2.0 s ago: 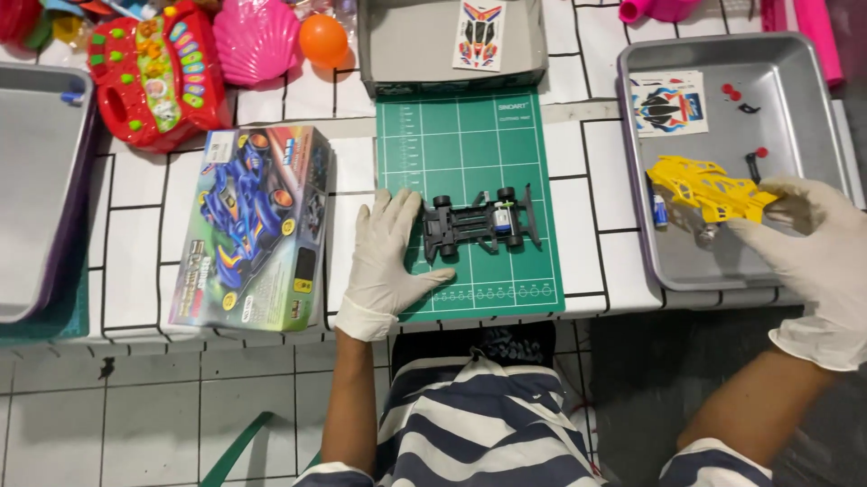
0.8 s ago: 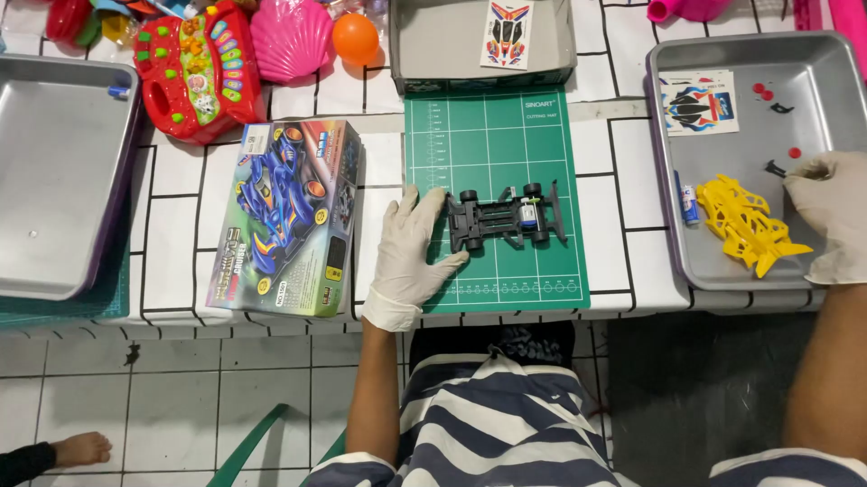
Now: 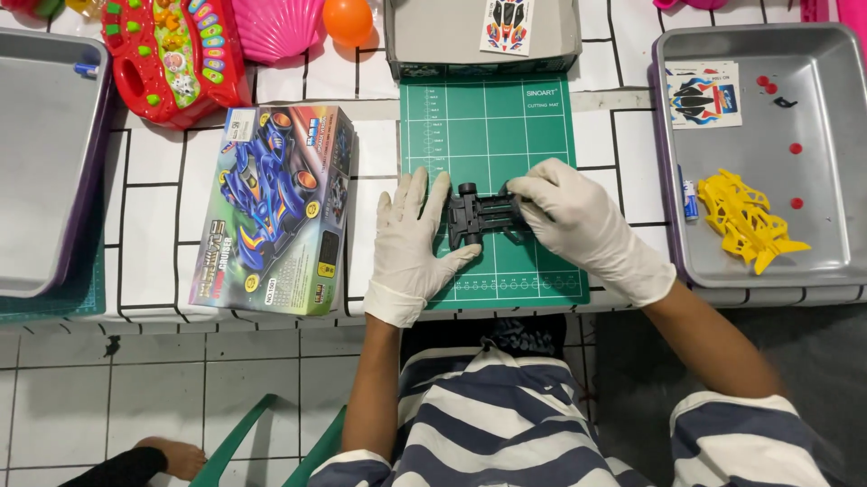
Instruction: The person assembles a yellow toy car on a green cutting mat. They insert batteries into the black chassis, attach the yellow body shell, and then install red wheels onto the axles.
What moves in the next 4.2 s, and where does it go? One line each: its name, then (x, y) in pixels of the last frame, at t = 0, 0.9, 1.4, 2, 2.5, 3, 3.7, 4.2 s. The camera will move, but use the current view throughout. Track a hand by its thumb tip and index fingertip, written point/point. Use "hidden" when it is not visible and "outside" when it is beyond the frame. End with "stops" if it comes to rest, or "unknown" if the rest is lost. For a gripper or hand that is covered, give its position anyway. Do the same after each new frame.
right hand: (524, 189)/(514, 190) (502, 226)/(488, 199) (503, 226)/(491, 198) (492, 236)/(482, 193) (493, 231)/(492, 188) (491, 228)/(493, 198) (517, 221)/(515, 184) (753, 249)/(784, 194)

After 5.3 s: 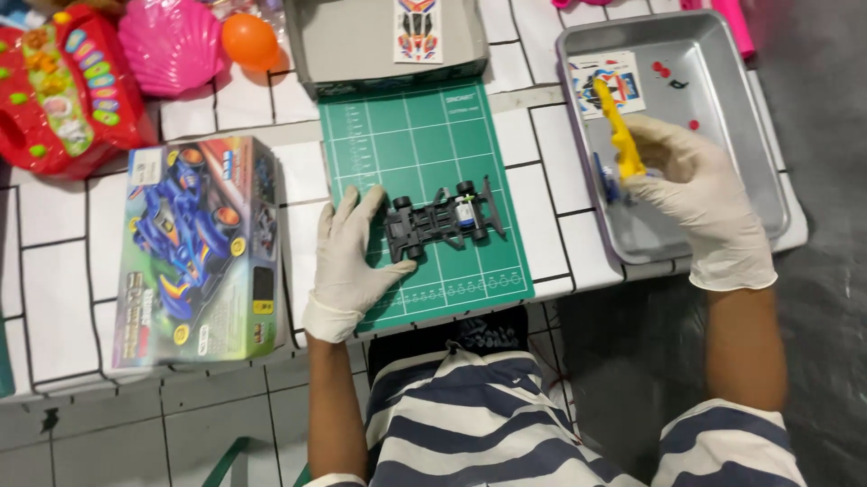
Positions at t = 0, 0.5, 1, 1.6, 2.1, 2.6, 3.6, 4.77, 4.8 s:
black toy car chassis: (439, 222) (434, 236) (434, 230) (436, 229) (444, 209) (457, 216) (433, 227) (434, 214) (436, 212)
yellow car body shell: (622, 138) (429, 215) (430, 222) (436, 221) (440, 206) (460, 240) (435, 249) (436, 238) (438, 236)
left hand: (414, 264)/(381, 189) (413, 273)/(374, 188) (415, 277)/(372, 191) (416, 272)/(399, 203) (421, 259)/(388, 183) (474, 235)/(455, 185) (460, 259)/(431, 204) (455, 243)/(447, 205) (456, 242)/(445, 202)
right hand: (619, 179)/(619, 124) (458, 235)/(429, 200) (460, 241)/(422, 208) (462, 248)/(434, 192) (464, 204)/(490, 176) (454, 250)/(472, 209) (442, 234)/(446, 227) (615, 216)/(564, 104) (626, 187)/(584, 90)

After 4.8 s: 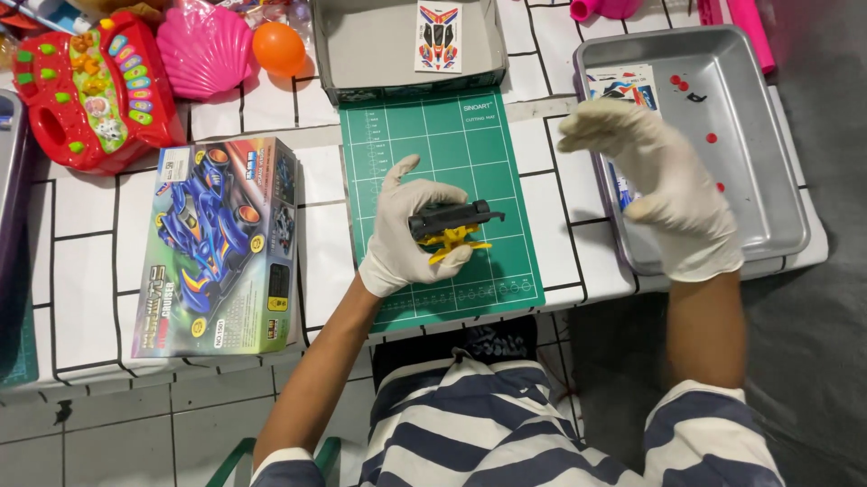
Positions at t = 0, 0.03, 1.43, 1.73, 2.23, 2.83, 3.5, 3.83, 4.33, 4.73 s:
black toy car chassis: (450, 219) (452, 217) (446, 212) (448, 215) (443, 207) (433, 208) (433, 236) (453, 254) (474, 256) (461, 198)
yellow car body shell: (451, 242) (453, 240) (446, 240) (447, 240) (443, 236) (436, 231) (441, 268) (457, 300) (485, 287) (472, 217)
small black plastic clip: (696, 97) (696, 97) (463, 229) (462, 227) (456, 220) hidden hidden hidden hidden hidden
left hand: (469, 247)/(462, 210) (470, 246)/(461, 207) (474, 239)/(443, 207) (471, 240)/(440, 207) (463, 232)/(431, 201) (463, 235)/(430, 203) (472, 239)/(446, 213) (482, 261)/(468, 233) (520, 265)/(491, 232) (487, 238)/(464, 207)
right hand: (629, 224)/(581, 114) (641, 196)/(601, 101) (470, 224)/(469, 218) (467, 220)/(470, 220) (465, 219)/(458, 211) (489, 214)/(488, 196) (469, 243)/(460, 195) (500, 254)/(490, 216) (516, 245)/(504, 224) (487, 195)/(482, 163)

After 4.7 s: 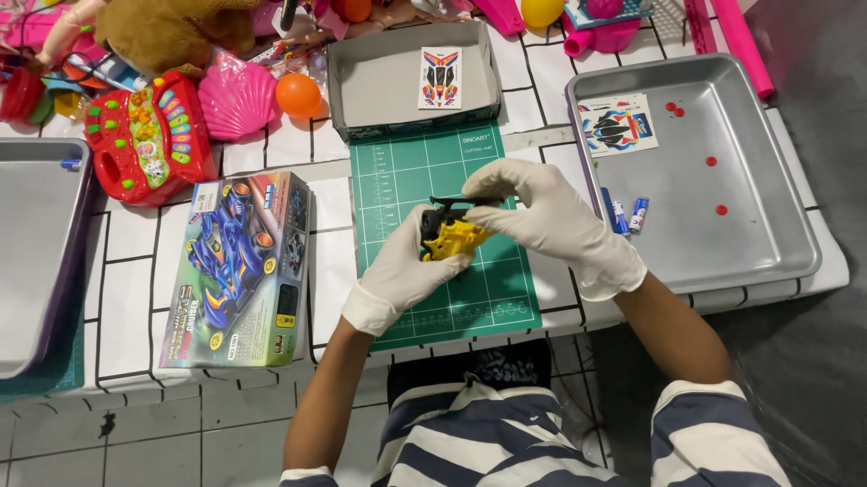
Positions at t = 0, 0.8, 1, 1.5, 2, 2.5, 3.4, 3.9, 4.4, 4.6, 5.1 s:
black toy car chassis: (444, 221) (437, 249) (439, 244) (442, 241) (444, 243) (421, 240) stops
yellow car body shell: (455, 238) (436, 242) (437, 236) (442, 234) (443, 236) (419, 235) (429, 236) stops
small red wheel: (721, 210) (721, 210) (721, 210) (721, 210) (721, 210) (652, 220) (496, 243) (470, 248) (468, 247) (466, 251) (471, 262)
left hand: (471, 258)/(451, 229) (455, 233)/(400, 204) (463, 252)/(403, 212) (446, 266)/(405, 226) (458, 290)/(413, 228) (468, 273)/(389, 223) (443, 270)/(417, 209) (439, 268)/(422, 205) stops
right hand: (466, 218)/(463, 189) (489, 218)/(482, 175) (576, 197)/(577, 181) (671, 219)/(662, 208) (740, 224)/(737, 218) (699, 188)/(693, 194) (500, 247)/(496, 227) (477, 254)/(472, 241) (474, 254)/(471, 241) (474, 256)/(469, 243) (481, 263)/(480, 243)

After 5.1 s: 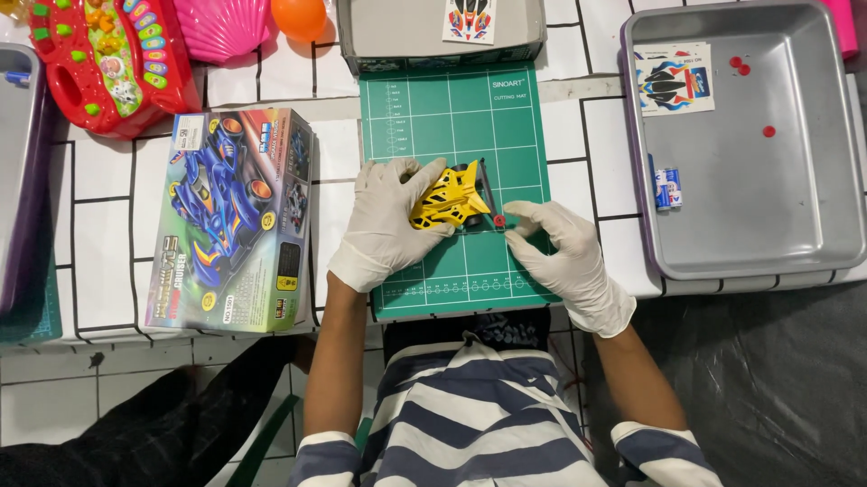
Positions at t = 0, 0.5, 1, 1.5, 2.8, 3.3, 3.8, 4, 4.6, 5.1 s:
black toy car chassis: (440, 203) (455, 213) (474, 212) (462, 207) (458, 206) (474, 213) (475, 205) (485, 203) (478, 217) (474, 220)
yellow car body shell: (446, 199) (459, 209) (479, 209) (467, 206) (464, 205) (476, 207) (477, 192) (491, 194) (486, 211) (484, 216)
small red wheel: (499, 221) (499, 221) (511, 263) hidden (458, 270) (471, 276) (447, 269) (439, 266) (418, 259) hidden
small red wheel: (768, 131) (768, 131) (716, 153) (647, 181) (515, 240) (529, 248) (520, 250) (493, 269) hidden hidden
small red wheel: (744, 69) (744, 69) (744, 69) hidden hidden hidden hidden hidden hidden (707, 122)
left hand: (450, 234)/(442, 163) (449, 237)/(477, 172) (510, 235)/(463, 178) (478, 250)/(483, 195) (481, 243)/(466, 182) (472, 217)/(443, 185) (514, 199)/(446, 186) (512, 221)/(475, 179) (454, 238)/(494, 191) (479, 252)/(471, 200)
right hand: (507, 232)/(509, 209) (775, 187)/(770, 162) (763, 134)/(762, 136) (651, 187)/(650, 164) (562, 235)/(569, 211) (748, 81)/(746, 66) (742, 78)/(742, 72) (752, 78)/(745, 74) (775, 101)/(752, 89) (697, 135)/(699, 112)

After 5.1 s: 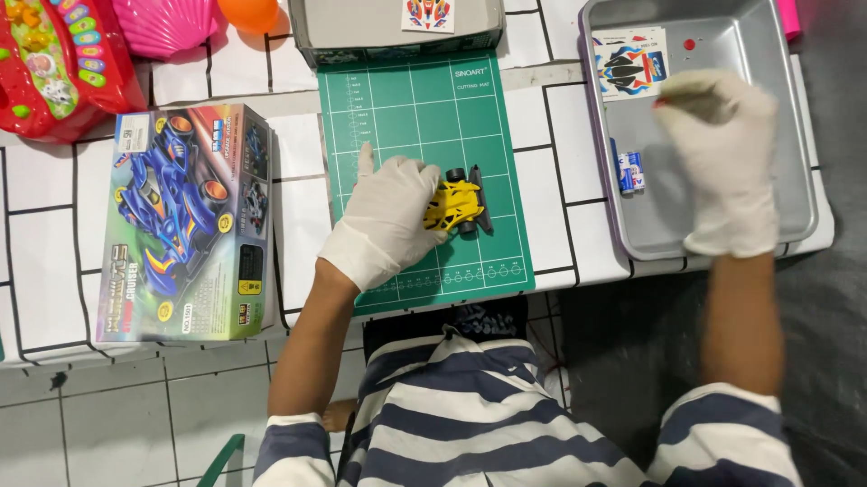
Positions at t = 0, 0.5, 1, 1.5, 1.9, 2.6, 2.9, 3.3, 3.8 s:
small red wheel: (660, 103) (485, 230) (485, 228) (455, 263) stops
small red wheel: (688, 45) (688, 45) (688, 45) (688, 45) (668, 73) (621, 142) (502, 209) (492, 207) (492, 210)
left hand: (446, 242)/(435, 190) (433, 242)/(428, 190) (432, 242)/(430, 189) (403, 228)/(466, 184) (399, 234)/(466, 180) (458, 203)/(442, 157) stops
right hand: (651, 115)/(651, 92) (482, 235)/(484, 216) (496, 239)/(503, 215) (703, 56)/(695, 35) (699, 41)/(686, 34) (619, 150)/(620, 120) (498, 211)/(496, 192) (489, 212)/(483, 195) (487, 215)/(486, 199)

